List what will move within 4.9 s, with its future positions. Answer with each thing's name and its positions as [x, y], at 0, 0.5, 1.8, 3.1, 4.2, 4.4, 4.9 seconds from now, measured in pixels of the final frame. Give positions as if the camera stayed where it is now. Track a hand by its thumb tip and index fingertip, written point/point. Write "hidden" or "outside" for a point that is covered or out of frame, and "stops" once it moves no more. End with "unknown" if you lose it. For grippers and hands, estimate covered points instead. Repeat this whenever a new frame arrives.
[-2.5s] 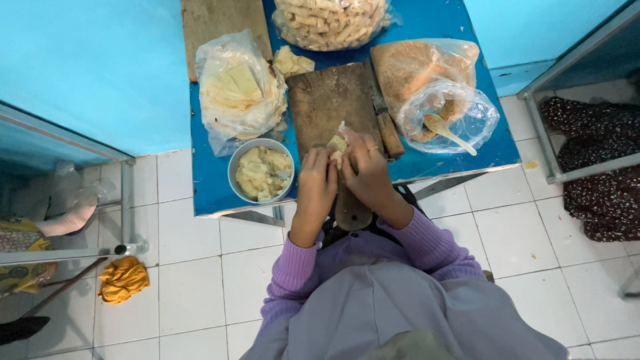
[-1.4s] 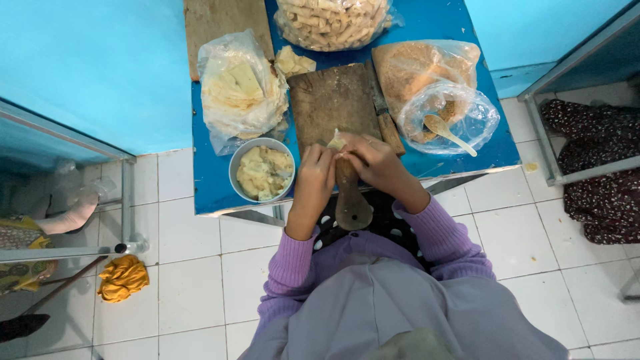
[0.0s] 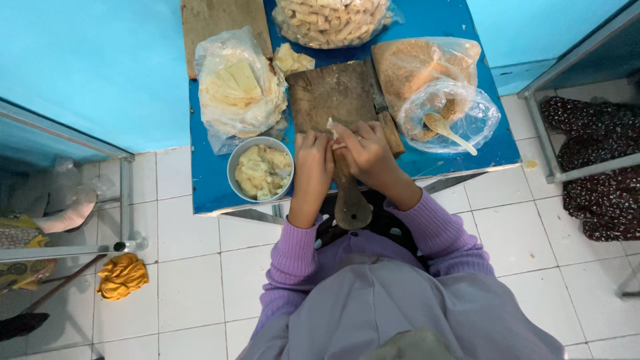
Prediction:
clear plastic wrapper bag: [238, 88] [238, 88] [238, 88] [172, 99] [166, 100] stops
left hand: [329, 143]/[329, 141] [325, 144]/[326, 133] [235, 136]/[227, 122] [146, 130]/[147, 124] [144, 135]/[147, 129] stops

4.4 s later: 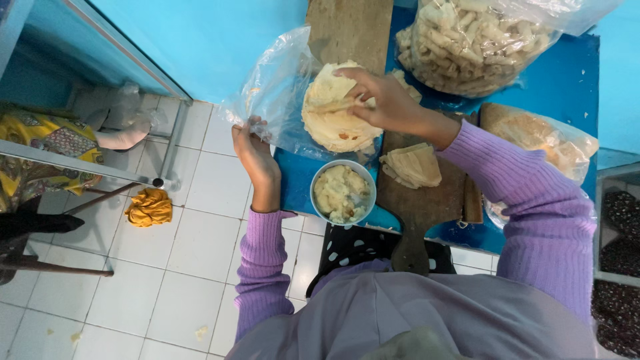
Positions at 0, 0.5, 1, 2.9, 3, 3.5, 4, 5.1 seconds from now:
clear plastic wrapper bag: [272, 90] [272, 91] [272, 92] [265, 96] [265, 98] [265, 102] [263, 100] [269, 100]
thick stack of round wrappers: [340, 108] [340, 107] [341, 104] outside [362, 34] [368, 38] stops
thin stack of round yellowish wrappers: hidden hidden [351, 122] [351, 122] [351, 122] [346, 117] [349, 118] [353, 106]
left hand: [243, 120]/[247, 113] [244, 119]/[248, 114] [246, 121]/[249, 116] [304, 126]/[299, 114] [303, 127]/[299, 115] [327, 152]/[305, 113] [332, 156]/[302, 109] [342, 125]/[342, 102]
right hand: [348, 117]/[332, 74] [350, 139]/[321, 95] [348, 106]/[330, 70] [360, 2]/outside [360, 54]/[337, 8] [359, 154]/[320, 116] [334, 154]/[309, 104] [358, 107]/[344, 55]

